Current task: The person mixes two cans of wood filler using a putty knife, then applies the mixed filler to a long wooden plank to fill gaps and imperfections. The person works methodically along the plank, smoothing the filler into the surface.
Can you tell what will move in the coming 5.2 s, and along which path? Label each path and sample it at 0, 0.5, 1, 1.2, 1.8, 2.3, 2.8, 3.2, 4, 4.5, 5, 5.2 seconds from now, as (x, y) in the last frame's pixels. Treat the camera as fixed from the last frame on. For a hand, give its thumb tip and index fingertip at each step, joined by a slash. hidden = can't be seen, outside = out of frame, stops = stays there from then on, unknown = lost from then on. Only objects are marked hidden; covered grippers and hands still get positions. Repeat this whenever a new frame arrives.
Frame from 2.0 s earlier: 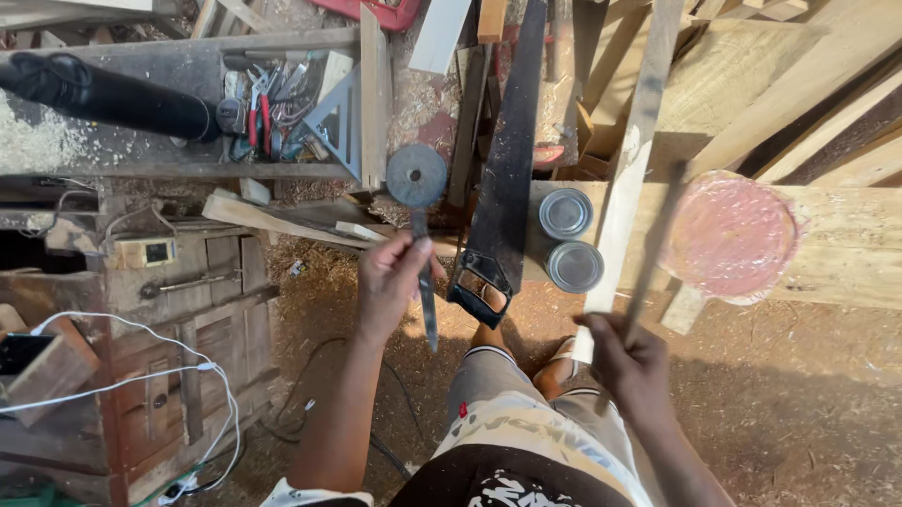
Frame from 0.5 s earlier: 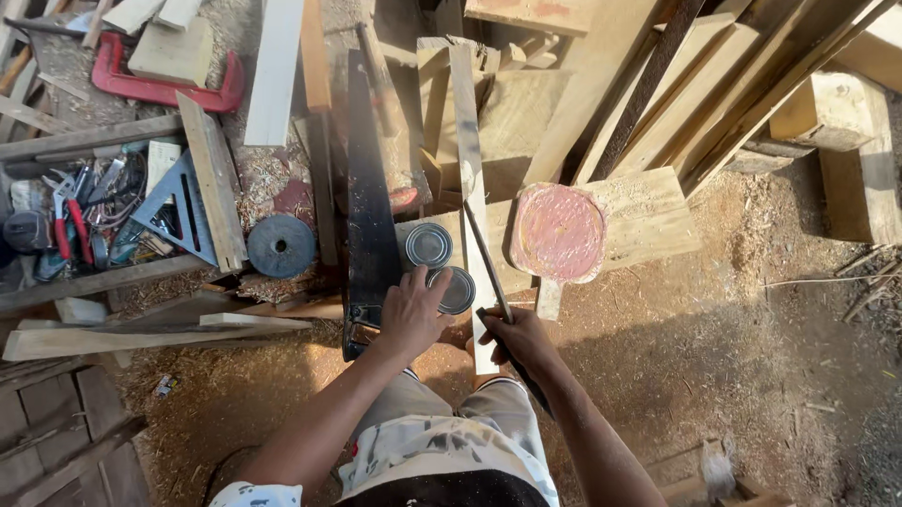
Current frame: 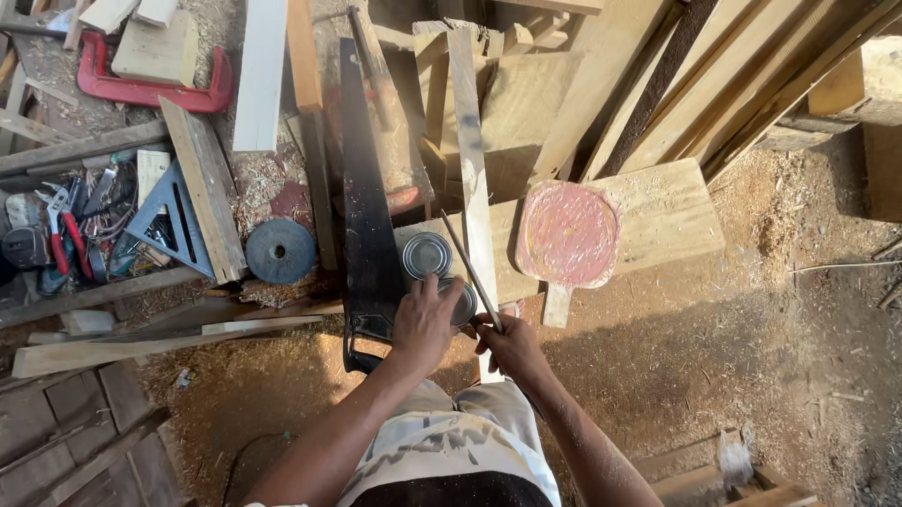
metal knife with dark handle: (469, 331) hidden hidden hidden hidden (547, 324) (630, 459) (630, 467) (477, 275) hidden hidden hidden
thin wooden stick with pink end: (475, 279) (451, 307) (468, 286) (459, 286) (453, 283) (575, 295) (679, 414) (666, 421) (467, 234) (443, 224) (441, 220) (436, 218)
can lid with white underside: (459, 301) (459, 301) (459, 301) (464, 298) (475, 290) (471, 283) (705, 268) (683, 251) (680, 222) stops
left hand: (452, 320)/(458, 266) (452, 306)/(455, 261) (447, 308)/(453, 277) (449, 307)/(460, 275) (459, 316)/(462, 276) (448, 316)/(446, 255) (673, 289)/(688, 243) (655, 266)/(689, 223) (431, 268)/(426, 228) (454, 276)/(436, 224) (455, 272)/(435, 221) (455, 269)/(436, 229)
right hand: (480, 314)/(474, 310) (483, 321)/(476, 304) (481, 323)/(470, 315) (479, 323)/(467, 314) (469, 317)/(463, 316) (549, 325)/(540, 315) (643, 422)/(639, 408) (635, 430)/(630, 416) (484, 279)/(478, 278) (478, 261)/(474, 264) (481, 255)/(478, 258) (481, 252)/(479, 259)

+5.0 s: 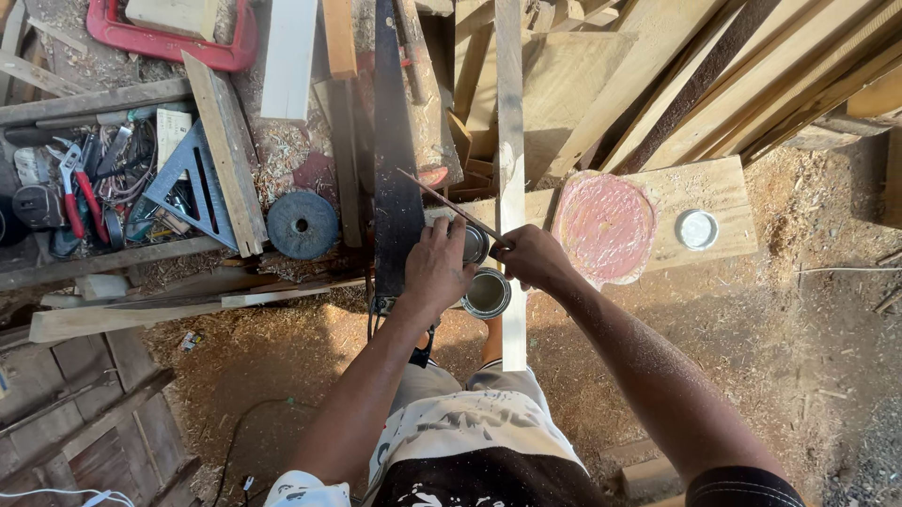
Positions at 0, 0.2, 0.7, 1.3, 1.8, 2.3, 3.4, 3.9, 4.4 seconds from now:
metal knife with dark handle: hidden hidden hidden hidden hidden (557, 269) (583, 317) (574, 366) (572, 356)
thin wooden stick with pink end: (459, 211) (454, 208) (453, 206) (466, 210) (488, 228) (460, 259) (587, 234) (627, 277) (643, 283)
can lid with reddish underside: (474, 245) (474, 245) (474, 245) (474, 245) hidden hidden (269, 217) (283, 206) (275, 207)
left hand: (472, 268)/(456, 214) (472, 265)/(455, 222) (471, 261)/(455, 219) (479, 267)/(453, 214) (476, 262)/(449, 220) (475, 253)/(444, 208) (298, 214)/(257, 211) (309, 208)/(260, 192) (296, 226)/(256, 207)
right hand: (499, 252)/(495, 254) (499, 249)/(496, 255) (499, 245)/(497, 251) (499, 247)/(494, 248) (496, 252)/(490, 250) (495, 250)/(484, 238) (552, 279)/(547, 269) (570, 318)/(558, 318) (592, 304)/(580, 307)

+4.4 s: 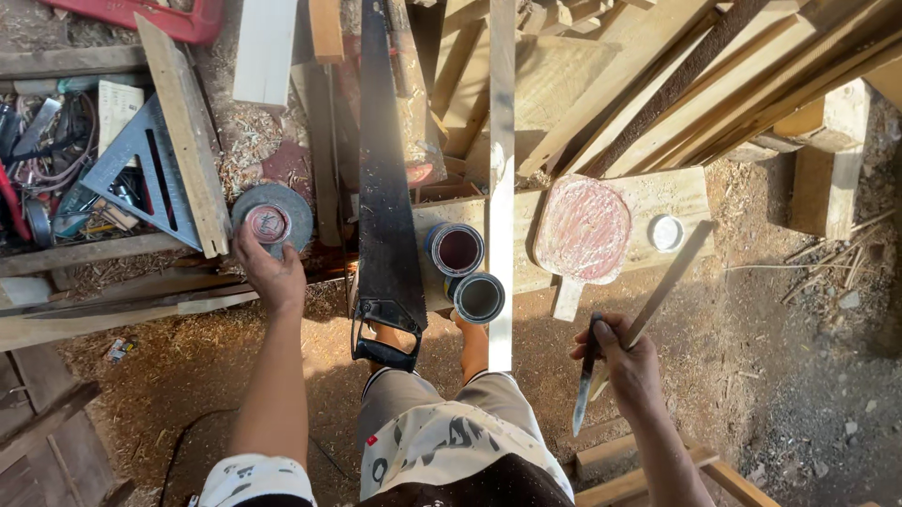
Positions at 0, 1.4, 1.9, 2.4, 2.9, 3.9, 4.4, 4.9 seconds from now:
metal knife with dark handle: (585, 377) (627, 364) (557, 377) (449, 350) (392, 320) (355, 357) (493, 372) (524, 397)
thin wooden stick with pink end: (651, 307) (694, 347) (693, 268) (672, 291) (632, 304) (674, 247) (693, 247) (693, 247)
left hand: (288, 244)/(245, 224) (628, 380)/(612, 373) (560, 380)/(556, 385) (472, 385)/(471, 367) (425, 343)/(409, 321) (381, 380)/(371, 377) (494, 409)/(484, 410) (491, 391)/(482, 397)
right hand: (603, 327)/(590, 329) (648, 354)/(634, 351) (684, 302)/(686, 295) (672, 316)/(662, 308) (643, 338)/(626, 326) (662, 257)/(670, 258) (671, 322)/(669, 319) (568, 404)/(553, 389)

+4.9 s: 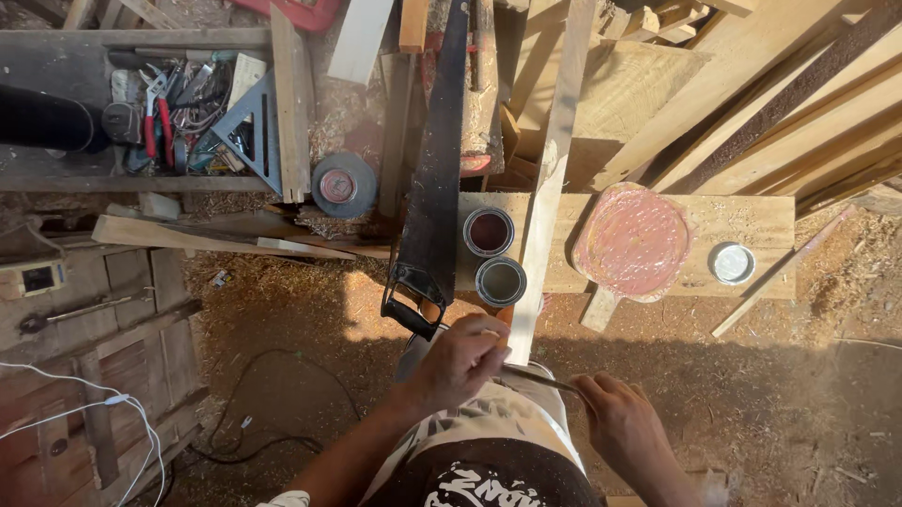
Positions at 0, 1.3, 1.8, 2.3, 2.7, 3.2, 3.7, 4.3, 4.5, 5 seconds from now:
metal knife with dark handle: (536, 377) (652, 368) (629, 310) (774, 333) outside outside outside outside hidden hidden
yellow-labelled filler can: (500, 280) (507, 278) (583, 273) (722, 283) (822, 238) outside hidden hidden hidden hidden
left hand: (499, 357)/(492, 362) (537, 320)/(496, 262) (615, 327)/(628, 303) (731, 365)/outside (804, 322)/outside outside unknown
right hand: (584, 400)/(573, 383) (704, 444)/(693, 381) (645, 374)/(645, 335) (748, 405)/(774, 349) outside (897, 353)/outside outside outside outside unknown

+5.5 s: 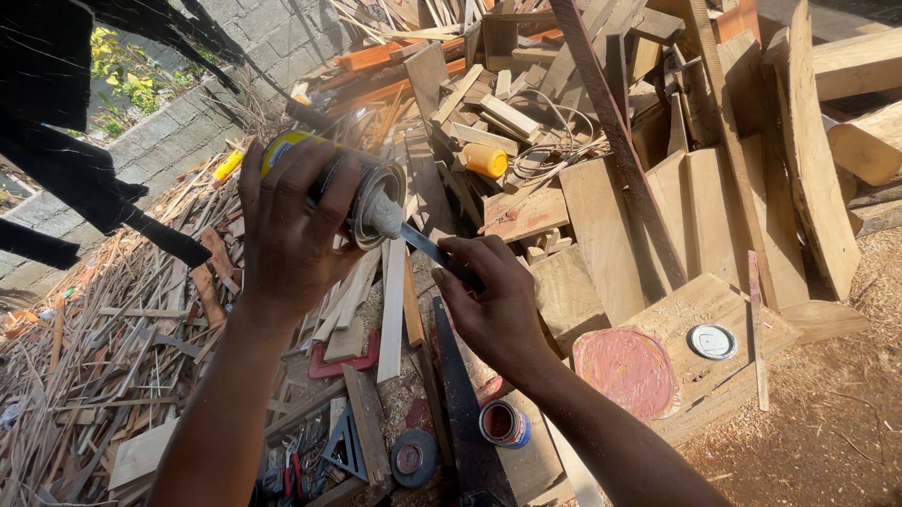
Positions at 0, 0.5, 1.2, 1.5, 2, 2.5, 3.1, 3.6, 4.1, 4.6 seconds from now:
metal knife with dark handle: (430, 249) (477, 249) (551, 274) (569, 274) (591, 292) (626, 294) (640, 383) (635, 405) (634, 405) (635, 414)
yellow-labelled filler can: (338, 187) (415, 249) (486, 297) (502, 306) (523, 316) (539, 339) (535, 497) (527, 486) (511, 477) (510, 473)
left hand: (381, 236)/(356, 169) (452, 284)/(398, 218) (514, 338)/(473, 268) (524, 348)/(493, 280) (544, 358)/(515, 290) (560, 381)/(530, 311) outside/(521, 465) outside/(507, 464) (534, 495)/(484, 465) outside
right hand: (441, 274)/(444, 246) (511, 259)/(494, 242) (559, 283)/(551, 269) (578, 274)/(586, 271) (606, 284)/(616, 287) (636, 294)/(649, 295) (656, 391)/(650, 386) (651, 413)/(648, 406) (650, 414)/(648, 409) (649, 420)/(648, 414)

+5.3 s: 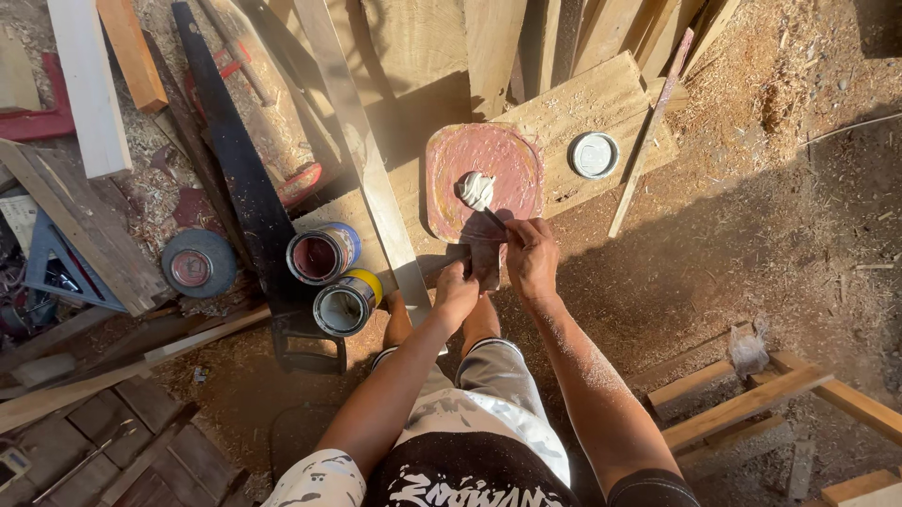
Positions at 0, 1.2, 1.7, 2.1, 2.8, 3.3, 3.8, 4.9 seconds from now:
metal knife with dark handle: (496, 220) (511, 222) (521, 233) (516, 221) (508, 201) (498, 203) (494, 204) (526, 188)
can lid with white underside: (593, 155) (593, 155) (593, 155) (599, 163) (309, 273) (330, 296) (339, 298) (353, 280)
left hand: (475, 278)/(471, 272) (484, 281)/(468, 283) (605, 191)/(622, 121) (586, 181)/(607, 127) (326, 287)/(289, 258) (346, 320)/(305, 292) (380, 305)/(304, 278) (382, 274)/(309, 269)
right hand: (510, 231)/(507, 223) (528, 234)/(526, 235) (514, 249)/(520, 224) (511, 247)/(519, 219) (519, 224)/(519, 225) (508, 227)/(509, 222) (505, 230)/(505, 226) (534, 213)/(532, 210)

